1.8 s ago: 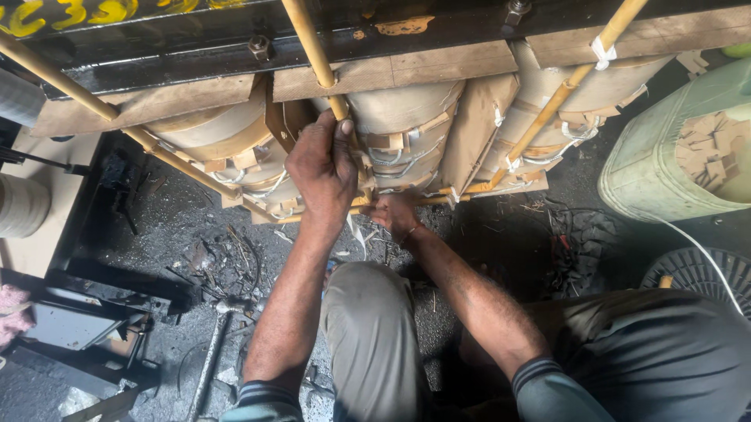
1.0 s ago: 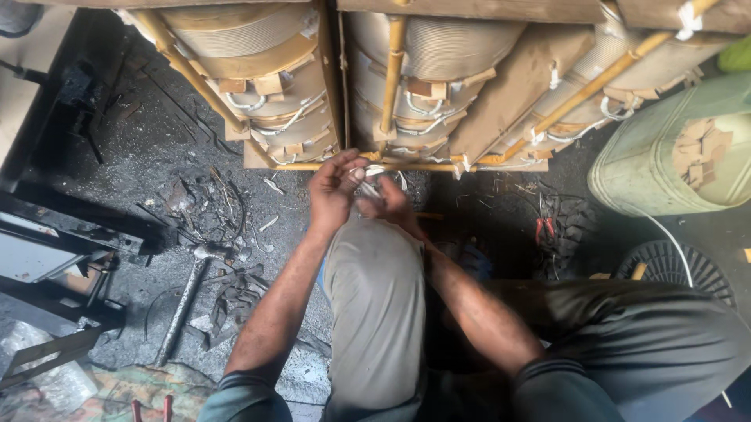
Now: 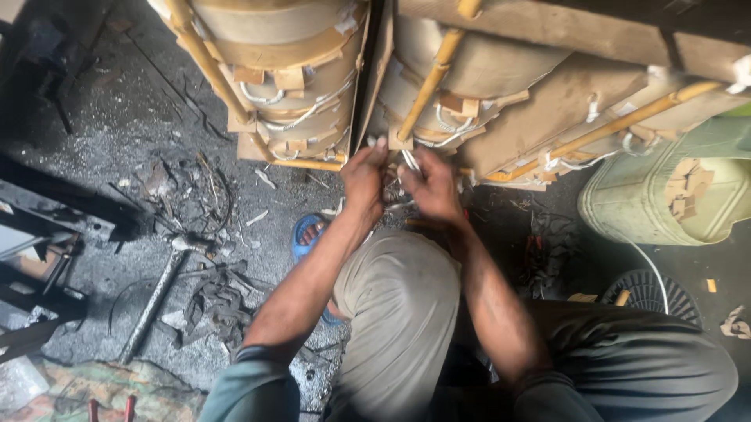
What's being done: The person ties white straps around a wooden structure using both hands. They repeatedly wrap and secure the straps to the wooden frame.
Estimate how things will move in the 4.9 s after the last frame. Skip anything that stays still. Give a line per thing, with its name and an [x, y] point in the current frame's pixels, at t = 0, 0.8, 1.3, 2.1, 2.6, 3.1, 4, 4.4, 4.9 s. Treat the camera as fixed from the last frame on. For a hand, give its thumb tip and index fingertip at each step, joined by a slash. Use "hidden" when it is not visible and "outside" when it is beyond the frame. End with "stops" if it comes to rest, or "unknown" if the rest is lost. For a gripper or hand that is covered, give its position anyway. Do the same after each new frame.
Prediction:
white cloth strap: [407, 159] [416, 134] [393, 200] [399, 163] [400, 169] [400, 152] [394, 154] [394, 164] [396, 163]
left hand: [381, 142]/[387, 148] [402, 143]/[401, 101] [405, 143]/[403, 106] [383, 180]/[385, 176] [401, 204]/[400, 194] [395, 203]/[407, 187] [392, 168]/[392, 168] [392, 174]/[379, 148] [376, 167]/[378, 175]
right hand: [404, 167]/[407, 148] [424, 134]/[425, 127] [410, 150]/[410, 130] [402, 190]/[393, 192] [413, 158]/[408, 160] [398, 154]/[394, 159] [406, 160]/[406, 151] [404, 169]/[406, 160] [418, 148]/[423, 149]

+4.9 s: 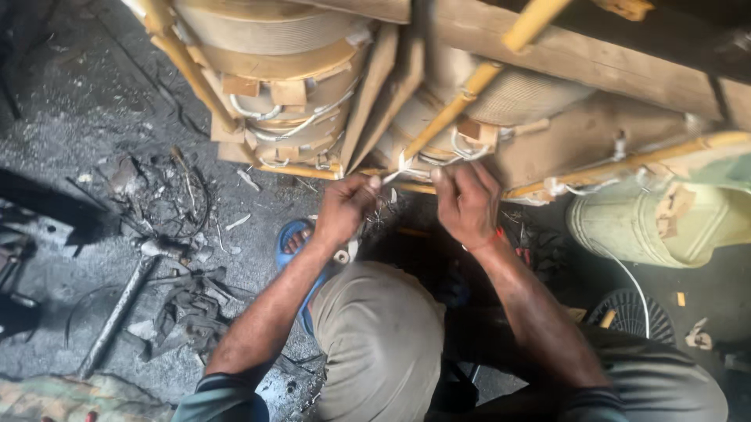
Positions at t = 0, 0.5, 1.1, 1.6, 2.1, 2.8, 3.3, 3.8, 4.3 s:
white cloth strap: [397, 172] [399, 158] [406, 170] [402, 168] [404, 173] [417, 182] [392, 191] [393, 254] [382, 249]
metal cutting pliers: hidden hidden hidden hidden hidden hidden hidden [389, 280] [431, 232]
left hand: [379, 179]/[380, 187] [373, 162]/[378, 168] [403, 177]/[409, 170] [392, 173]/[401, 171] [395, 179]/[403, 172] [396, 199]/[391, 191] [386, 176]/[381, 165] [411, 191]/[408, 194] [405, 184]/[403, 196]
right hand: [434, 169]/[438, 170] [418, 173]/[429, 169] [404, 190]/[414, 185] [409, 181]/[410, 173] [406, 183]/[403, 170] [428, 198]/[423, 197] [416, 233]/[409, 219] [403, 288]/[402, 281] [440, 257]/[433, 245]

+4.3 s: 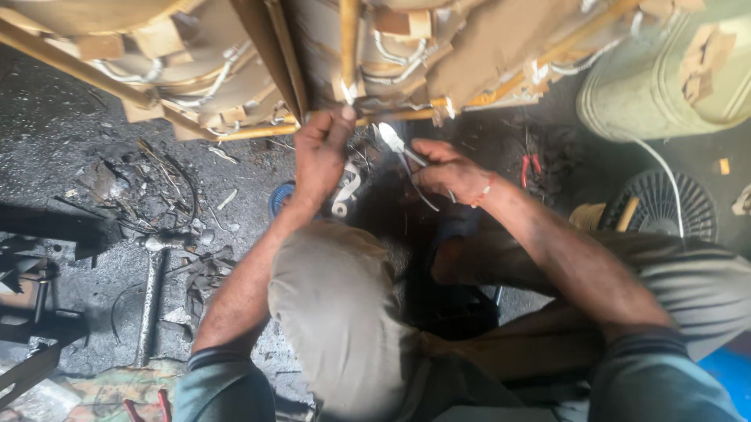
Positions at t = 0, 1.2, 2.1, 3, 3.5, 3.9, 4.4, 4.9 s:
white cloth strap: [347, 188] [331, 202] [415, 112] outside outside [352, 1] outside [406, 21]
metal cutting pliers: [405, 156] [393, 123] hidden hidden hidden hidden hidden hidden
left hand: [350, 108]/[356, 124] [350, 123]/[348, 120] [307, 113]/[296, 82] outside outside outside outside outside
right hand: [420, 181]/[411, 170] [391, 149]/[400, 136] [413, 30]/[409, 9] outside outside outside outside outside

